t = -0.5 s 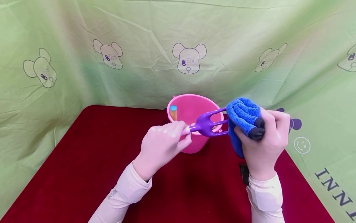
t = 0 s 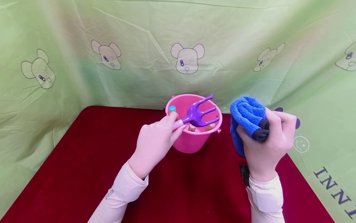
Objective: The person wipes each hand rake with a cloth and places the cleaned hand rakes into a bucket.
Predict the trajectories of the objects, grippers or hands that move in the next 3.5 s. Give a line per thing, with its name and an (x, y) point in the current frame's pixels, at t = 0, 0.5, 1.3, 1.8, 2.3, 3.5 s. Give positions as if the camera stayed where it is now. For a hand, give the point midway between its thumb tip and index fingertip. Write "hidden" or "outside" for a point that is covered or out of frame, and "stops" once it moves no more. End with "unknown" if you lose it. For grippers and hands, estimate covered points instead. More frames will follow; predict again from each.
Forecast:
purple toy hand rake: (190, 118) (200, 103) (211, 101) (207, 115) (211, 119) (217, 111)
blue cloth with black trim: (247, 120) (249, 119) (260, 121) (256, 121) (255, 122) (238, 125)
left hand: (182, 126) (191, 113) (211, 94) (224, 90) (232, 108) (223, 108)
right hand: (258, 114) (260, 114) (272, 114) (269, 115) (266, 116) (247, 112)

